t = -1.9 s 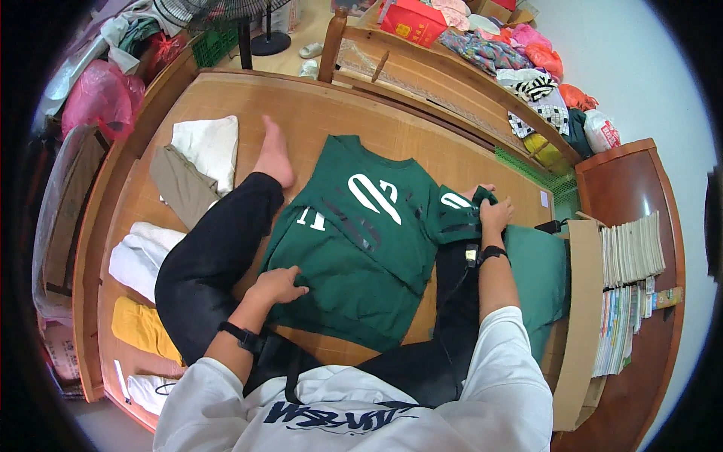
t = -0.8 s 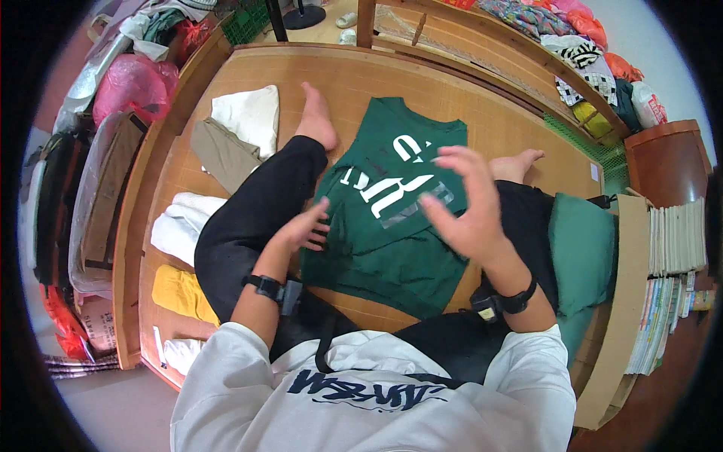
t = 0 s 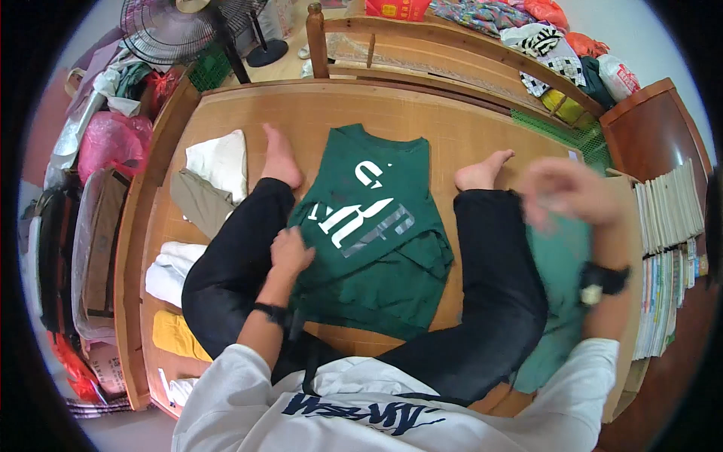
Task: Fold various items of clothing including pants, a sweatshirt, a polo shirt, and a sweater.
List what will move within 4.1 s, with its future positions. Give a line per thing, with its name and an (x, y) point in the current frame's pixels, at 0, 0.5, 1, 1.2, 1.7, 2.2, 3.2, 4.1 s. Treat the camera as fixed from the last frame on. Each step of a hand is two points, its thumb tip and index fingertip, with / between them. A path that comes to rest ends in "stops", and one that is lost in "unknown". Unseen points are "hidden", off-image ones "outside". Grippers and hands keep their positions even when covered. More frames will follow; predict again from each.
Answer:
green sweatshirt with white lettering: (371, 232) (365, 236) (368, 263) (372, 269) (378, 264) (376, 242) (398, 247) (392, 259)
left hand: (312, 251)/(295, 232) (326, 169)/(316, 163) (287, 238)/(301, 233) (298, 273)/(294, 261) (322, 274)/(306, 263) (332, 259)/(327, 233) (359, 253)/(345, 244) (354, 260)/(362, 242)
right hand: (553, 211)/(529, 194) (421, 179)/(428, 176) (451, 266)/(432, 250) (428, 292)/(416, 280) (329, 224)/(334, 207) (379, 180)/(370, 177) (429, 235)/(447, 214) (443, 248)/(445, 221)

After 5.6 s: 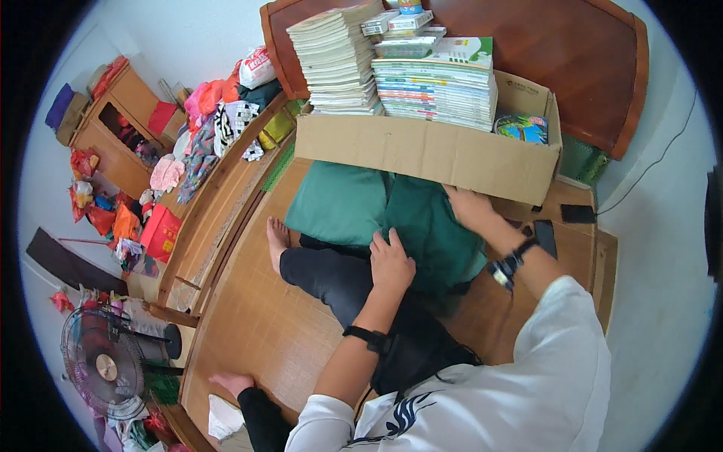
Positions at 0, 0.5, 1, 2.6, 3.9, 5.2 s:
white polo shirt with green trim: outside outside outside outside outside (217, 431)
left hand: (409, 262)/(390, 233) (427, 257)/(412, 231) outside (217, 430)/(183, 419) outside unknown
right hand: (449, 203)/(445, 180) (433, 213)/(432, 183) (367, 224)/(362, 215) (174, 299)/(164, 297) (238, 266)/(234, 264) (257, 382)/(225, 340)

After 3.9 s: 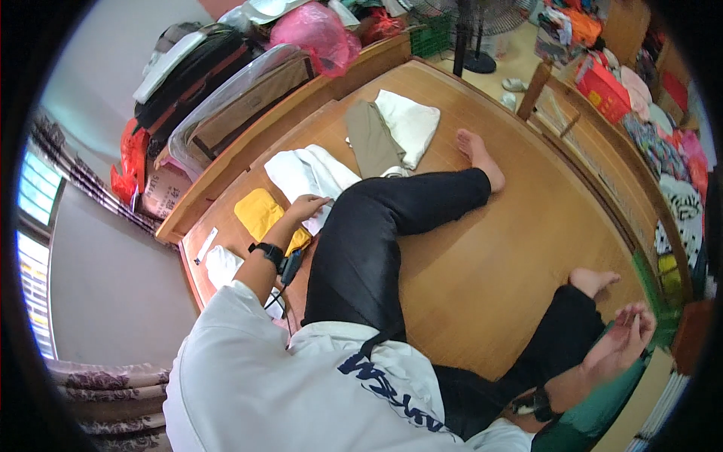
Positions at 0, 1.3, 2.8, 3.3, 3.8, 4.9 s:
white polo shirt with green trim: (302, 180) (436, 143) (481, 284) (474, 274) (488, 278) (438, 290)
right hand: (639, 320)/(641, 312) (504, 258)/(563, 228) (535, 258)/(551, 243) (510, 266)/(528, 248) (502, 242)/(502, 244) (492, 281)/(495, 277)

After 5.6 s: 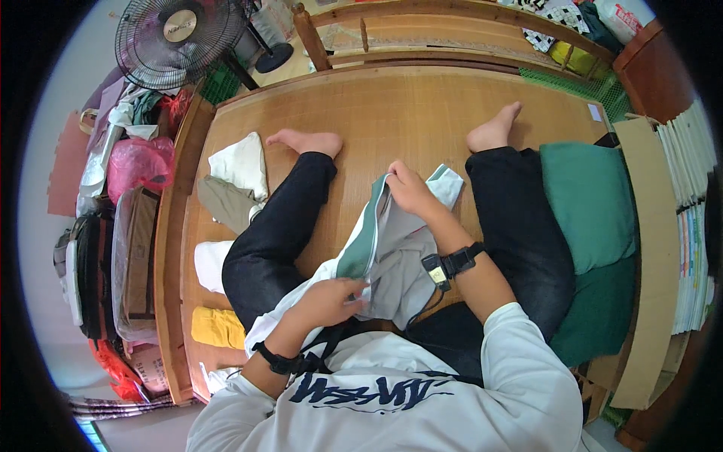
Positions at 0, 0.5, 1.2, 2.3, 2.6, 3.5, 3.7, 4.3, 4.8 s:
white polo shirt with green trim: (378, 260) (386, 259) (374, 253) (376, 187) (402, 124) (400, 152) (415, 163) (398, 142) (401, 168)
left hand: (361, 300)/(360, 287) (353, 258)/(341, 251) (306, 245)/(305, 229) (227, 134)/(235, 107) (137, 90)/(132, 68) (334, 66)/(311, 46) (356, 127)/(335, 110) (361, 225)/(351, 214) (354, 275)/(345, 273)
right hand: (390, 175)/(392, 175) (380, 183)/(371, 187) (410, 183)/(406, 182) (507, 88)/(497, 74) unknown

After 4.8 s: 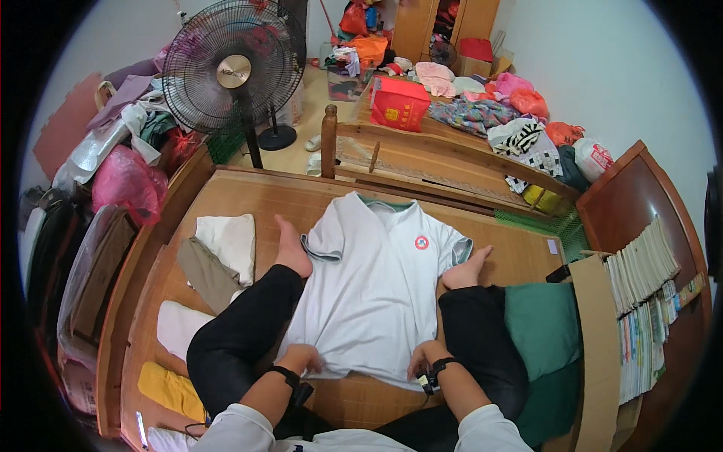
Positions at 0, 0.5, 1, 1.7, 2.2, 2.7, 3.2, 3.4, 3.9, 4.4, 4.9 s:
white polo shirt with green trim: (373, 288) (366, 309) (366, 310) (362, 311) (359, 312) (358, 312) (358, 315) (360, 316) (350, 314) (357, 315) (364, 318)
left hand: (316, 376)/(306, 373) (324, 398)/(306, 397) (318, 265)/(316, 274) (273, 225)/(277, 215) (283, 232)/(268, 220) (278, 212)/(274, 213) (251, 223)/(250, 227) (261, 229)/(256, 239) (265, 232)/(272, 242) (269, 218)/(268, 220) (349, 284)/(345, 265)
right hand: (405, 379)/(413, 378) (385, 352)/(392, 355) (377, 352)/(386, 361) (376, 353)/(384, 362) (376, 351)/(384, 361) stops

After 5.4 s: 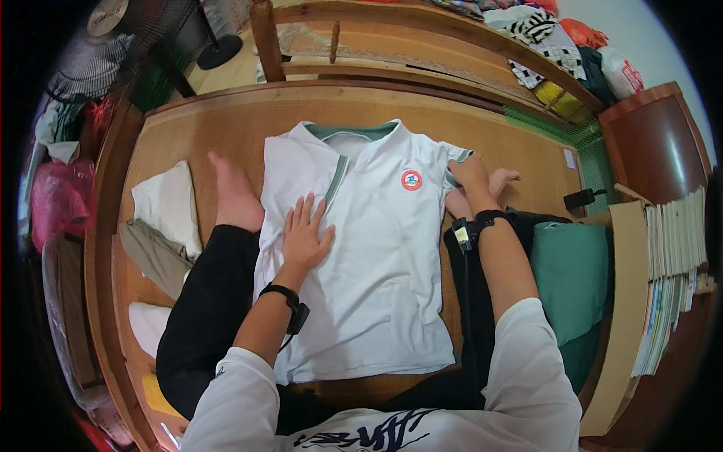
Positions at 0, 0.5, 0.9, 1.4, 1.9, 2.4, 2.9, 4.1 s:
white polo shirt with green trim: (361, 251) (363, 249) (354, 253) (349, 262) (348, 303) (342, 304) (338, 307) (369, 280)
right hand: (450, 162)/(472, 157) (465, 144)/(462, 145) (434, 150)/(440, 140) (425, 149)/(413, 144) (455, 327)/(434, 308) (297, 251)/(297, 225) (310, 246)/(317, 239) (407, 281)/(408, 255)

